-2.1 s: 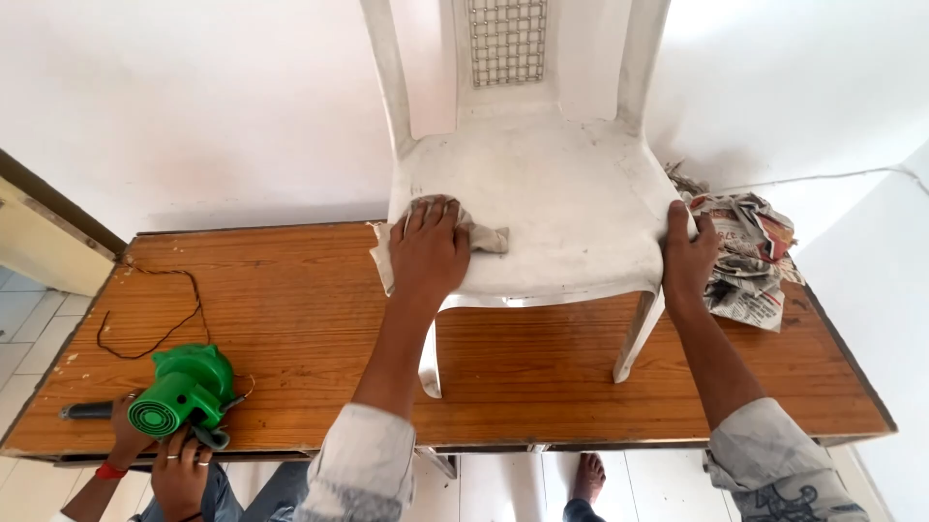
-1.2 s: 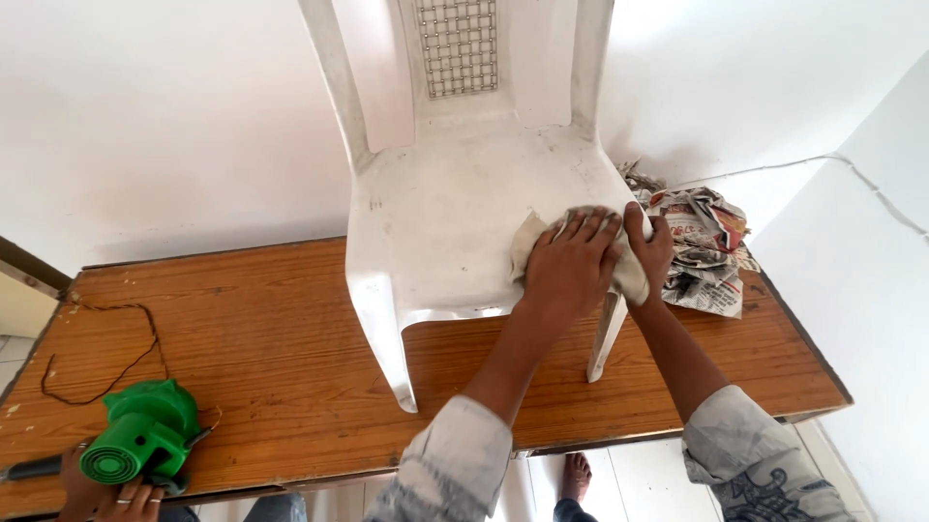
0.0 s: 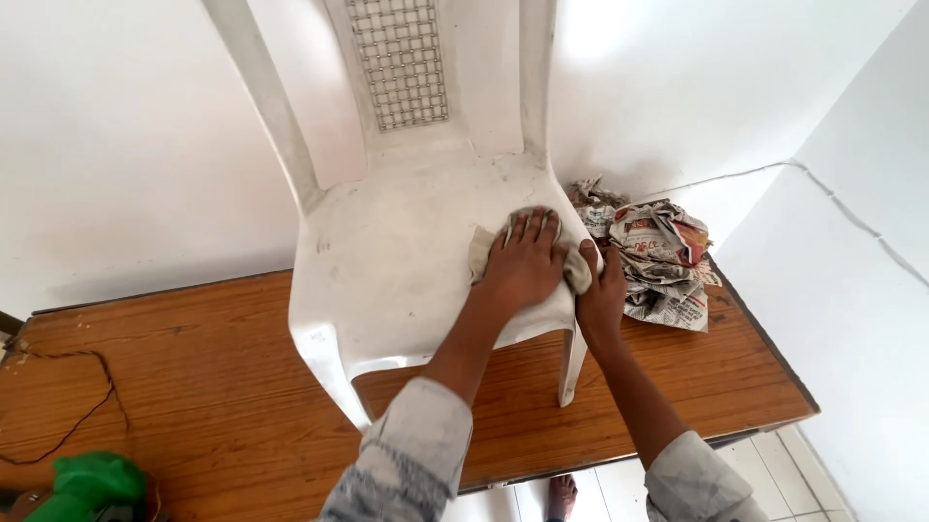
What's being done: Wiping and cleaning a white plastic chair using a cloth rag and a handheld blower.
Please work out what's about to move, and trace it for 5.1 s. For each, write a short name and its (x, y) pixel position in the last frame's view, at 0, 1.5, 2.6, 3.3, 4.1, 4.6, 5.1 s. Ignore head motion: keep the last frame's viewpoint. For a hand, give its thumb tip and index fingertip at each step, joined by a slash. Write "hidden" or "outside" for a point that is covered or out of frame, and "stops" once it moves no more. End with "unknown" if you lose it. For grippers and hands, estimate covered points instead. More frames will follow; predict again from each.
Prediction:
grey-beige cloth rag: (525, 249) (496, 169) (350, 283) (485, 306) (425, 295) (482, 296) (543, 250)
left hand: (562, 244)/(550, 211) (521, 163)/(498, 138) (375, 275)/(348, 242) (517, 294)/(502, 264) (458, 288)/(434, 253) (367, 235)/(340, 208) (348, 266)/(334, 248)
right hand: (588, 245)/(586, 252) (593, 240)/(594, 253) (594, 244)/(597, 243) (594, 240)/(597, 251) (589, 232)/(598, 231) (448, 291)/(463, 242) (520, 269)/(522, 263)

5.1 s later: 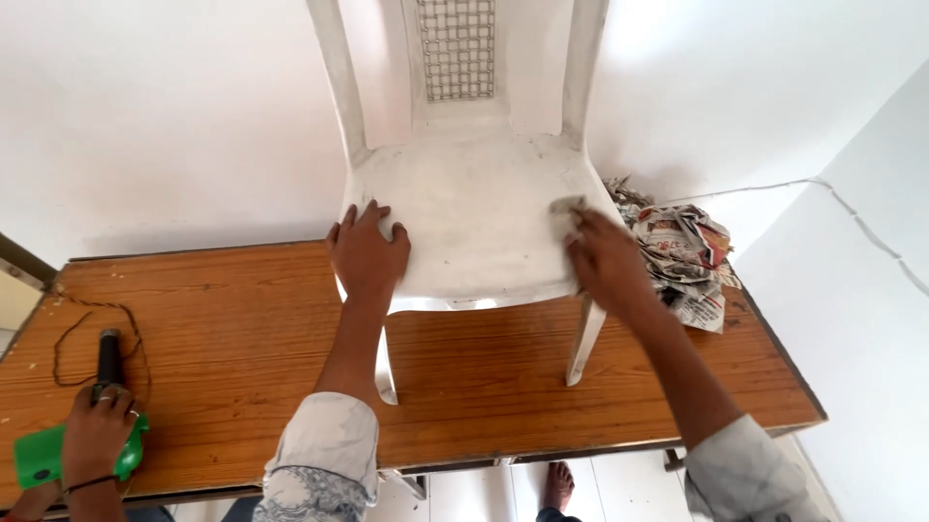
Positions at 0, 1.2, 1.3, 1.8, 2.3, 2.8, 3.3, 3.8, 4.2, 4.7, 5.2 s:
grey-beige cloth rag: (581, 228) (610, 278) (598, 310) (570, 243) (562, 216) (557, 223) (527, 249) (505, 263) (576, 209) (578, 215) (574, 222)
right hand: (559, 243)/(559, 240) (608, 286)/(620, 270) (596, 312)/(615, 296) (576, 264)/(579, 234) (534, 231)/(537, 214) (533, 231)/(543, 242) (501, 271)/(501, 234) (482, 295)/(474, 259) (551, 232)/(555, 230) (552, 227)/(559, 200) (547, 232)/(557, 207)

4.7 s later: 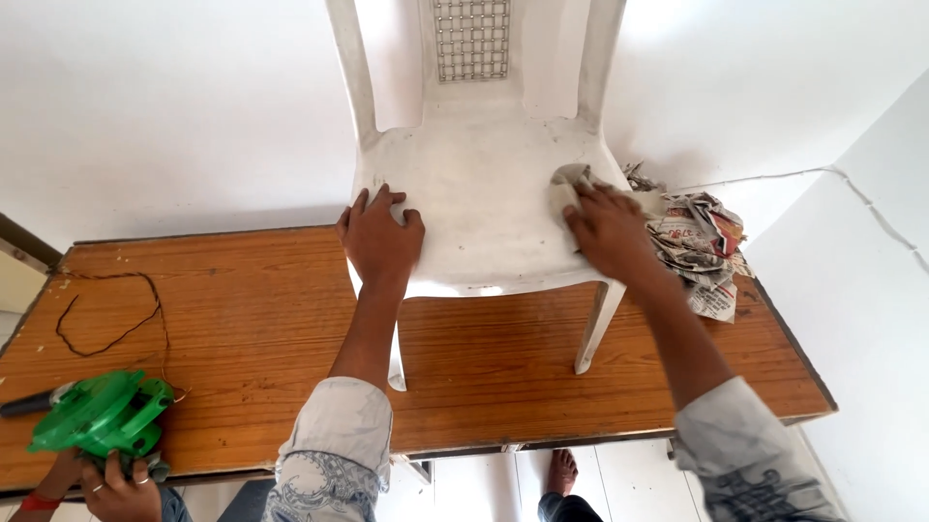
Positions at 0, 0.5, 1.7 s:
grey-beige cloth rag: (595, 199) (591, 206) (566, 222)
right hand: (568, 210)/(576, 183) (564, 216)/(573, 191) (543, 260)/(527, 220)

